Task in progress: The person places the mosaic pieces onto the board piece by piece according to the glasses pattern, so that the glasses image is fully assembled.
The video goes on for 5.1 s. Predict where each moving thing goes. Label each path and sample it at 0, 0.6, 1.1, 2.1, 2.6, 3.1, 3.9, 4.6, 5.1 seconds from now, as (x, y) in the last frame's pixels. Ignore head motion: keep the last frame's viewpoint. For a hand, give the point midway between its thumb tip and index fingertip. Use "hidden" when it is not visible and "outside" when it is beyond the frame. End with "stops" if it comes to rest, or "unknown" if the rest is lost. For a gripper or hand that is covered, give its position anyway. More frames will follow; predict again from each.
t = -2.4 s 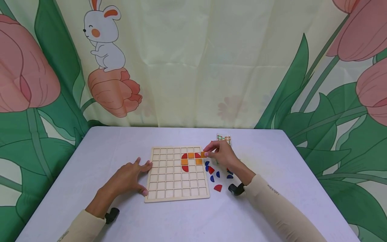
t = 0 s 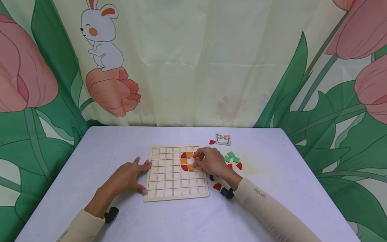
red quarter-circle tile: (212, 142) (212, 142) (212, 141) (204, 151) (200, 165) stops
right hand: (195, 162) (211, 145) (215, 142) (209, 151) (203, 164) (200, 166) (202, 163) (209, 163) (208, 165)

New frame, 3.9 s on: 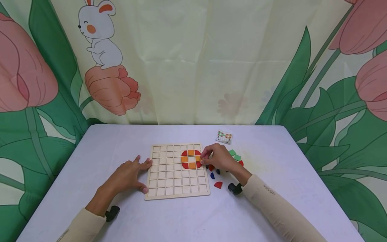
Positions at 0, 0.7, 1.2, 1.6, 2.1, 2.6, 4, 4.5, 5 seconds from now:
blue semicircle tile: (207, 160) (207, 160) (207, 163) (206, 160) (201, 163) (200, 171) stops
right hand: (203, 162) (209, 161) (209, 163) (208, 162) (202, 164) (200, 171) (207, 168) (209, 171) (211, 173)

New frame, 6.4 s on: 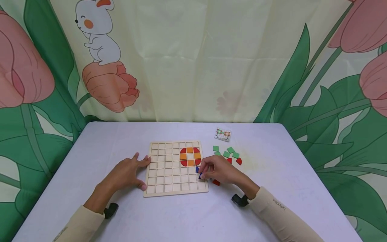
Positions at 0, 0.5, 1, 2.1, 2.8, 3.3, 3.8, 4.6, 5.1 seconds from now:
blue semicircle tile: (211, 175) (211, 175) (211, 175) (211, 175) (211, 178) (210, 177) (207, 174) (194, 186) (193, 188)
right hand: (202, 176) (201, 178) (199, 178) (212, 171) (210, 178) (211, 180) (207, 177) (197, 187) (195, 188)

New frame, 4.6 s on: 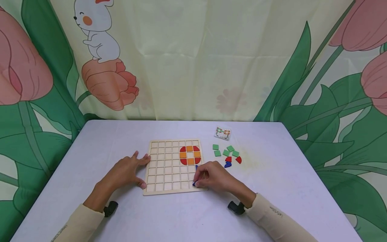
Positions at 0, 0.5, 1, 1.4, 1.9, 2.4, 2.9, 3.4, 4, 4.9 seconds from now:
green square tile: (218, 153) (218, 153) (218, 153) (218, 153) (218, 153) (218, 153) (218, 153) (217, 153) (206, 155) (183, 155)
right hand: (197, 185) (195, 186) (195, 187) (194, 186) (204, 172) (216, 158) (220, 154) (219, 154) (209, 155) (185, 155)

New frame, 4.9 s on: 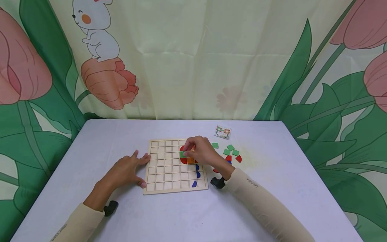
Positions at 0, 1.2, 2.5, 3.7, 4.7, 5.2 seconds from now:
green square tile: (215, 145) (215, 145) (215, 145) (197, 144) (171, 152) (168, 155)
right hand: (185, 154) (178, 154) (214, 140) (198, 143) (172, 151) (169, 154)

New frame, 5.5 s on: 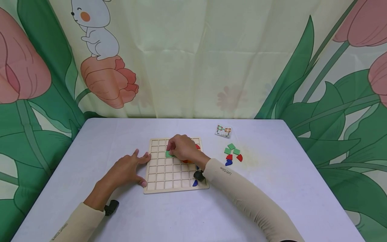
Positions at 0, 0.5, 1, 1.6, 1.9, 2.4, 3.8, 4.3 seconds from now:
red quarter-circle tile: (218, 169) (218, 169) (218, 169) (218, 169) (218, 169) (218, 169) (197, 158) (189, 153)
right hand: (170, 154) (173, 154) (179, 151) (199, 151) (208, 155) (216, 166) (198, 160) (191, 155)

